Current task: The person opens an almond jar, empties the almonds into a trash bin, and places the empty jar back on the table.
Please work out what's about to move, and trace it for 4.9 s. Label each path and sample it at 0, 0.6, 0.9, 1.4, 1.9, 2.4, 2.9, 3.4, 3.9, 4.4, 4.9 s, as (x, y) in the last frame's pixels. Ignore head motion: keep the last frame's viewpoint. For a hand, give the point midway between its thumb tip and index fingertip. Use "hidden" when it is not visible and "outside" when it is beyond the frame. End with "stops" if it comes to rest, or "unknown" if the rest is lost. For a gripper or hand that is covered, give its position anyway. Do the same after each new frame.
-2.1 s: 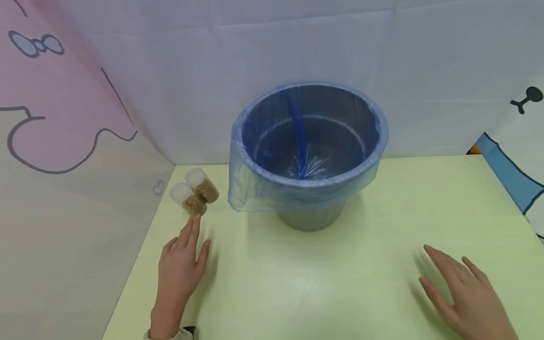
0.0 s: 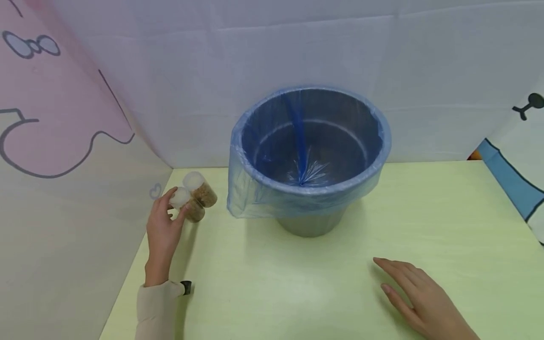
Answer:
clear almond jar with white lid: (188, 205) (189, 209) (193, 214) (206, 223) (222, 229) (238, 233) (257, 237) (280, 245) (298, 256) (309, 264) (320, 256)
left hand: (180, 197) (181, 201) (183, 208) (196, 220) (209, 226) (225, 230) (241, 233) (267, 239) (286, 245) (297, 255) (303, 251)
right hand: (376, 273) (378, 275) (378, 275) (378, 275) (365, 271) (356, 267) (344, 260) (341, 252) (328, 253) (323, 266) (325, 258)

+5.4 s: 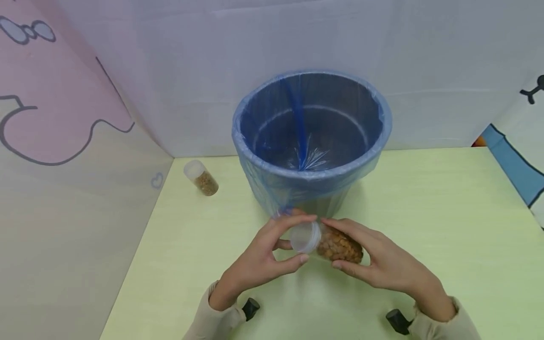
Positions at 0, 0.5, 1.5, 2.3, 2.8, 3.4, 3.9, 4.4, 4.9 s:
clear almond jar with white lid: (327, 242) (327, 250) (333, 273) (324, 276) (321, 274) (318, 272) (316, 271) (316, 269) (313, 263)
left hand: (309, 239) (308, 247) (319, 271) (317, 275) (316, 275) (317, 271) (319, 267) (319, 265) (314, 256)
right hand: (326, 242) (325, 251) (329, 273) (323, 278) (320, 278) (319, 275) (318, 273) (318, 270) (318, 264)

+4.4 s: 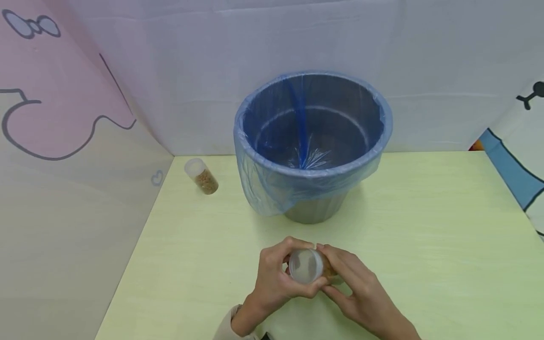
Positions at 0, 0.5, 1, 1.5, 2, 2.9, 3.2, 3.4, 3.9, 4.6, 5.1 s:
clear almond jar with white lid: (316, 267) (313, 261) (319, 260) (324, 269) (328, 285) (326, 286) (323, 286) (323, 282) (323, 269) (324, 260) (329, 267)
left hand: (319, 263) (314, 255) (316, 254) (325, 268) (329, 286) (326, 285) (329, 286) (330, 283) (330, 268) (328, 253) (328, 261)
right hand: (318, 268) (318, 263) (313, 264) (322, 274) (324, 288) (320, 294) (319, 290) (320, 283) (322, 270) (324, 263) (325, 269)

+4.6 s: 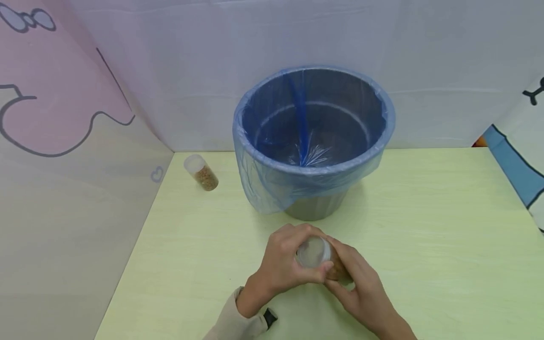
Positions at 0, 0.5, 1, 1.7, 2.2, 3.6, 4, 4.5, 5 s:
clear almond jar with white lid: (324, 259) (329, 265) (332, 272) (326, 276) (327, 269) (335, 275) (342, 276) (328, 276) (330, 273)
left hand: (328, 252) (328, 259) (332, 268) (317, 254) (318, 245) (335, 263) (332, 269) (318, 274) (318, 268)
right hand: (324, 261) (325, 267) (326, 273) (314, 269) (316, 265) (329, 274) (336, 278) (323, 278) (325, 273)

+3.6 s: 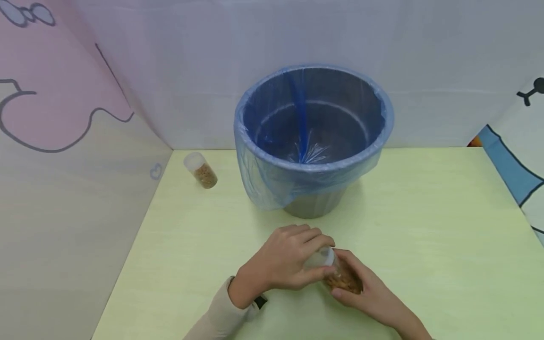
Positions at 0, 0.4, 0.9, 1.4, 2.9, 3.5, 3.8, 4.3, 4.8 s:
clear almond jar with white lid: (334, 271) (340, 272) (327, 272) (329, 269) (327, 262) stops
left hand: (334, 259) (331, 264) (317, 270) (317, 264) (321, 258) (324, 255) (322, 255) stops

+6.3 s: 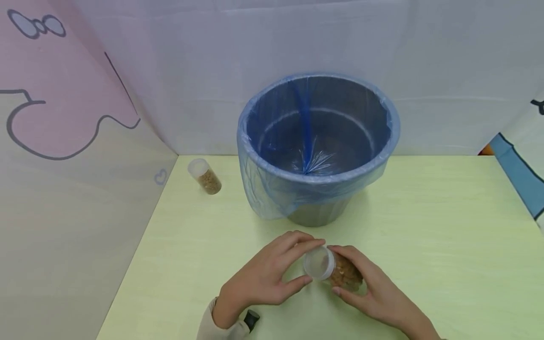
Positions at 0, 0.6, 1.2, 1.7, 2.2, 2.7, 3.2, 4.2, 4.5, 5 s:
left hand: (318, 261) (319, 258) (316, 258) (318, 258) (321, 262) (327, 269) (325, 267) (321, 264) stops

